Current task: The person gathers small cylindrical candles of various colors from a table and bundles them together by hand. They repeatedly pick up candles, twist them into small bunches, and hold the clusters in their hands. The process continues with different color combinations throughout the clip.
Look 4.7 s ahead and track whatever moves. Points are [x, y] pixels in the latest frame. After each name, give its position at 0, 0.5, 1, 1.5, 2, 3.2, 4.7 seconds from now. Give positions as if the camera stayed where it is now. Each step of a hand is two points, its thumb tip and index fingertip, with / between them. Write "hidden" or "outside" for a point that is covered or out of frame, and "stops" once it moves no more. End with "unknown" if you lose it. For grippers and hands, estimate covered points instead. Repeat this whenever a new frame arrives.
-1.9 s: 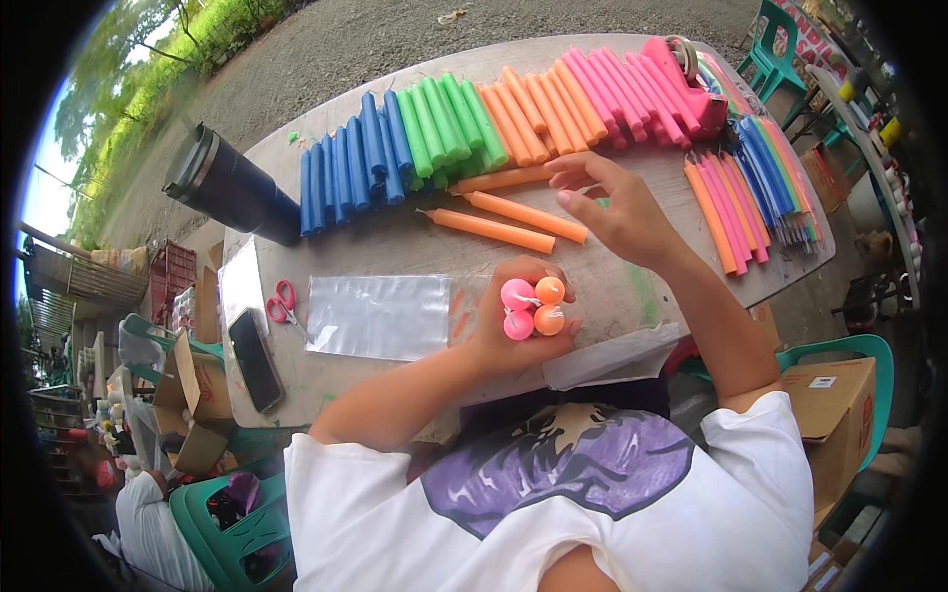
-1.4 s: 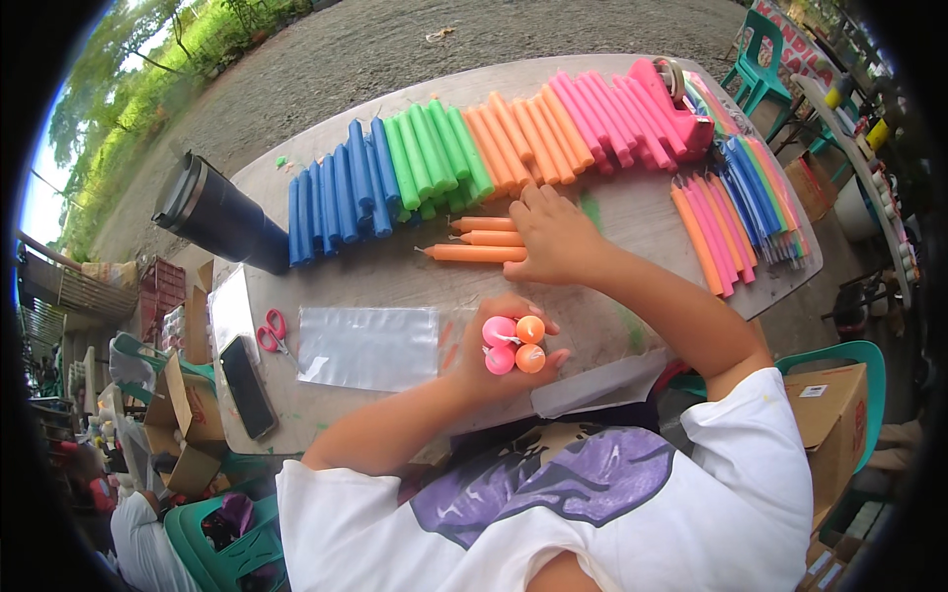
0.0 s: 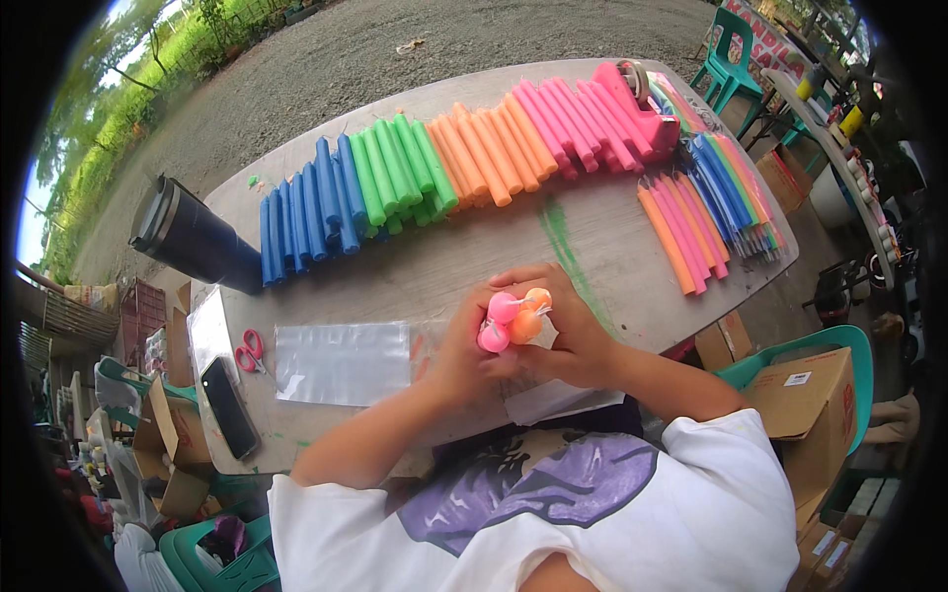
pair of orange candles: [530, 314] [514, 83] hidden hidden hidden hidden hidden
pair of pink candles: [498, 321] [497, 320] [466, 277] [539, 184] [602, 96] hidden hidden
left hand: [536, 348]/[511, 303] [524, 321]/[511, 306] [505, 298]/[500, 289] [528, 318]/[505, 260] [522, 317]/[523, 282] [448, 246]/[458, 247] [449, 258]/[450, 253]
right hand: [510, 344]/[508, 285] [497, 109]/[528, 75] [511, 178]/[501, 162] [513, 165]/[516, 161] [576, 100]/[604, 86] [447, 293]/[446, 248] [437, 233]/[426, 167]

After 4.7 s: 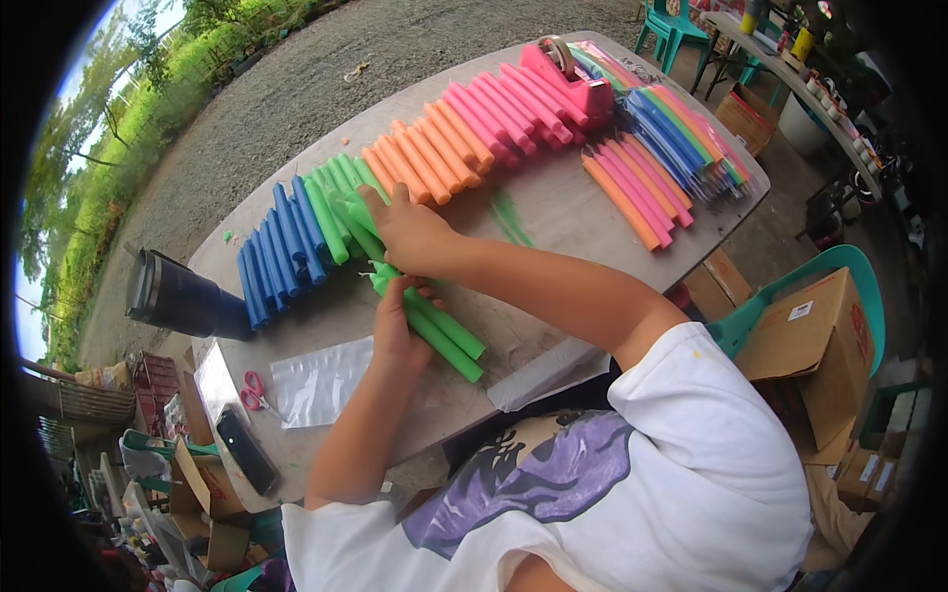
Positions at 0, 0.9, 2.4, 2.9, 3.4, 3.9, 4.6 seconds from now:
bunch of green candles: [431, 323] [379, 297] [449, 299] [453, 307] stops
green candle: hidden hidden [477, 273] [482, 283] [504, 292] [593, 200] [546, 229]
orange candle: [619, 201] [604, 182] [505, 291] [514, 297] [551, 283] [595, 180] [597, 221]
pink candle: [631, 197] [616, 173] [498, 255] [503, 263] [527, 266] [570, 230] [607, 199]
left hand: [408, 275]/[410, 269] [396, 272]/[350, 236] [508, 306]/[466, 285] [503, 310]/[488, 291] [492, 314]/[479, 298] [480, 305]/[465, 280] [488, 307]/[466, 287]
right hand: [395, 254]/[371, 195] [611, 216]/[626, 184] [493, 341]/[479, 253] [492, 357]/[485, 258] [501, 313]/[499, 277] [586, 203]/[612, 178] [632, 196]/[644, 174]

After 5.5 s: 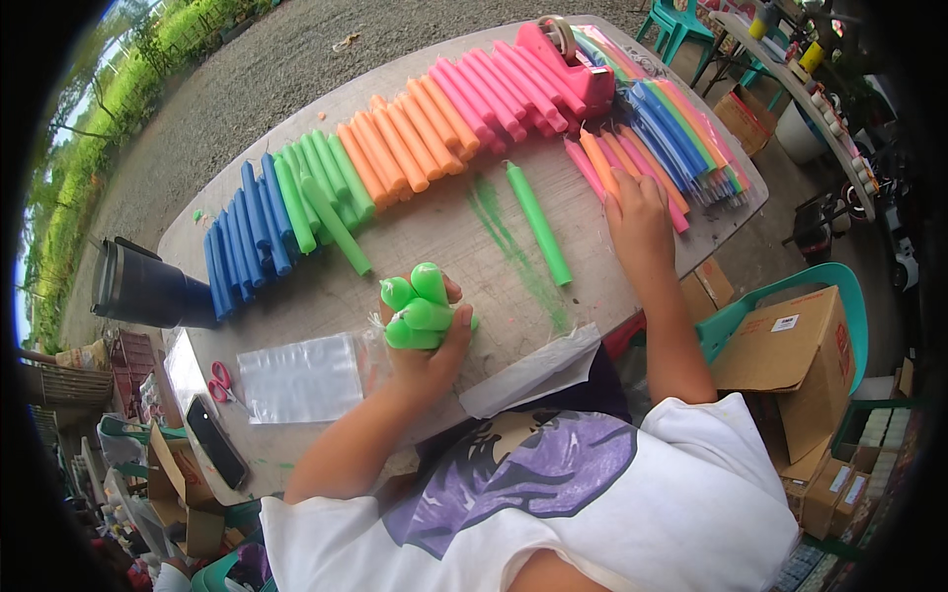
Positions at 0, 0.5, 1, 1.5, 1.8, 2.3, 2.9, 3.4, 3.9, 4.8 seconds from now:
bunch of green candles: [421, 308] [418, 308] [416, 308] [398, 309] [412, 322] [436, 304] [458, 327] [457, 337] [448, 330] [428, 318]
green candle: [538, 223] [538, 223] [547, 197] [536, 209] stops
orange candle: [600, 166] [588, 158] [559, 161] [573, 193] stops
pink candle: [585, 172] [579, 175] [551, 180] [560, 199] stops
pink and orange candle pair: hidden hidden [632, 182] [619, 162] [583, 202] [471, 308] [487, 302] [480, 305] [478, 303] [517, 316]
green candle: hidden hidden hidden hidden hidden hidden hidden hidden [439, 307] [470, 301]
left hand: [467, 310]/[440, 285] [465, 312]/[442, 288] [462, 312]/[435, 275] [453, 310]/[409, 275] [469, 329]/[407, 284] [470, 336]/[412, 280] [503, 369]/[432, 305] [495, 363]/[434, 305] [488, 355]/[436, 298] [486, 328]/[418, 284]
right hand: [601, 199]/[615, 173] [562, 200]/[606, 167] [553, 214]/[577, 175] [633, 200]/[647, 177] [545, 239]/[560, 206] [476, 359]/[463, 265] [500, 336]/[455, 258] [493, 335]/[450, 273] [482, 337]/[453, 275] [470, 346]/[478, 289]

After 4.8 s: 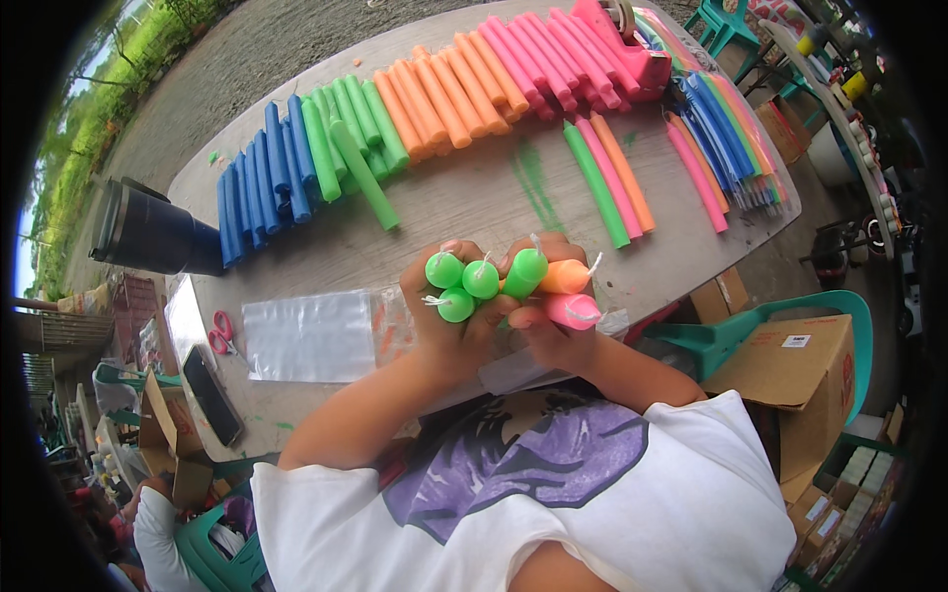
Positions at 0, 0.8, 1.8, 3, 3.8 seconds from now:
bunch of green candles: [461, 284] [473, 291] [470, 292] [474, 321] [489, 327]
pink and orange candle pair: [569, 295] [652, 147] [655, 188] stops
green candle: [524, 272] [720, 230] [685, 190] stops
pink and orange candle pair: [698, 173] hidden [693, 165] [520, 283] [538, 301]
left hand: [520, 301]/[455, 246] [517, 295]/[468, 252] [507, 293]/[473, 254] [521, 330]/[484, 280] [531, 333]/[490, 265]
right hand: [504, 319]/[518, 259] [646, 159]/[670, 128] [701, 199]/[712, 184] [492, 341]/[503, 258] [507, 356]/[505, 272]

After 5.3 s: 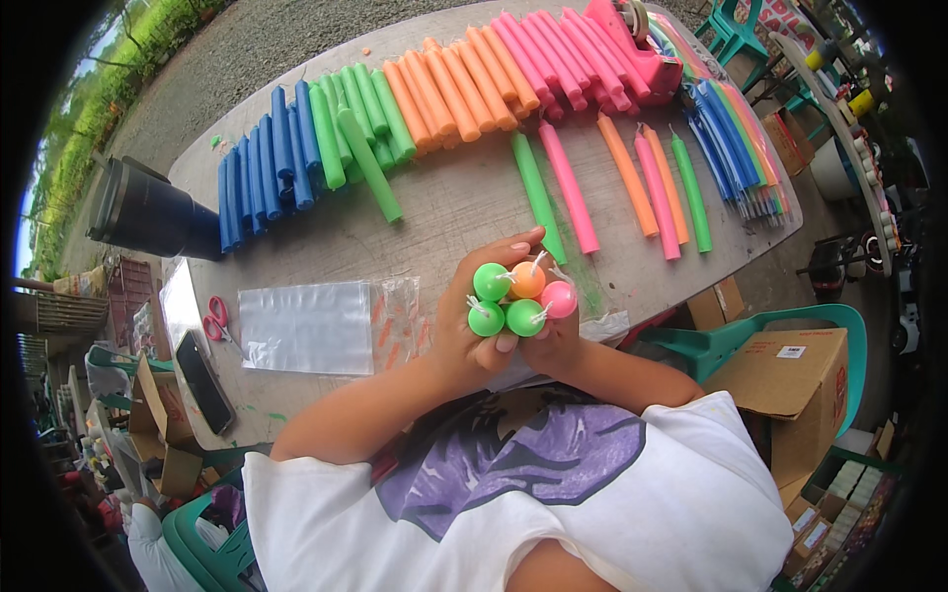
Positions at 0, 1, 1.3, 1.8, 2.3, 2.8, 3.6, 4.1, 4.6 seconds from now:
bunch of green candles: [501, 305] [483, 304] [446, 291] [360, 227] [386, 216] [442, 285] [454, 285] [474, 282] [475, 288]
green candle: [369, 166] [369, 166] [369, 166] [370, 162] [366, 167] [489, 274] [490, 280] [504, 255] [496, 256]
pink and orange candle pair: [544, 290] [538, 300] [534, 283] [369, 147] [429, 208] [523, 267] [524, 275] [540, 267] [536, 276]
left hand: [521, 343]/[518, 238] [521, 346]/[514, 264] [501, 294]/[491, 272] [358, 184]/[343, 182] [400, 190]/[386, 173] [502, 286]/[478, 252] [527, 320]/[478, 233] [531, 313]/[477, 238] [503, 337]/[478, 248]
right hand: [529, 326]/[493, 276] [486, 341]/[505, 271] [483, 311]/[492, 269] [386, 182]/[399, 161] [440, 232]/[441, 200] [502, 313]/[505, 227] [513, 327]/[493, 243] [515, 328]/[507, 237] [512, 332]/[505, 246]

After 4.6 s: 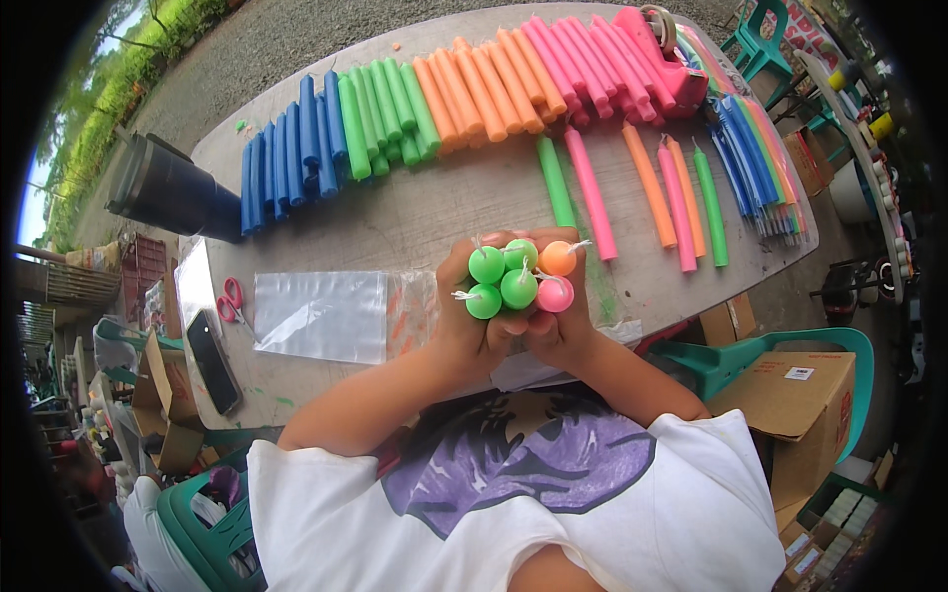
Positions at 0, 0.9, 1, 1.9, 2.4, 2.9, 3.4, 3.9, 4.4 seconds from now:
bunch of green candles: [495, 286] [455, 256] [458, 256] [452, 248] [451, 248] [446, 246] [445, 247] [590, 215] [586, 228]
green candle: [520, 255] [725, 181] [732, 166] [723, 168] [718, 169] [737, 195] stops
green candle: [557, 185] [557, 185] [557, 185] [557, 185] [557, 185] [584, 198] [635, 173] [643, 189] [643, 189]
orange candle: [649, 185] [649, 185] [649, 185] [649, 185] [649, 185] [649, 185] [651, 165] [658, 188] [658, 188]
pink candle: [591, 194] [591, 194] [591, 194] [591, 194] [591, 194] [604, 164] [662, 171] [669, 189] [669, 189]
pink and orange candle pair: [680, 203] [680, 203] [680, 203] [680, 203] [676, 204] [680, 203] [678, 175] [695, 200] [695, 200]
green candle: [711, 207] [711, 207] [711, 207] [711, 207] [692, 176] [714, 206] stops
pink and orange candle pair: [557, 277] [753, 166] [752, 165] [708, 175] [701, 178] [730, 206] stops
left hand: [519, 336]/[500, 247] [505, 270]/[456, 210] [504, 268]/[456, 210] [491, 250]/[451, 197] [485, 242]/[445, 199] [475, 237]/[443, 196] [474, 232]/[449, 199] [670, 354]/[668, 277] [717, 504]/[731, 505]
right hand: [528, 332]/[525, 247] [727, 162]/[720, 161] [728, 179]/[737, 177] [705, 191]/[724, 190] [689, 199]/[714, 177] [564, 258]/[556, 206] [629, 256]/[644, 207] [590, 269]/[579, 234] [595, 273]/[575, 246]

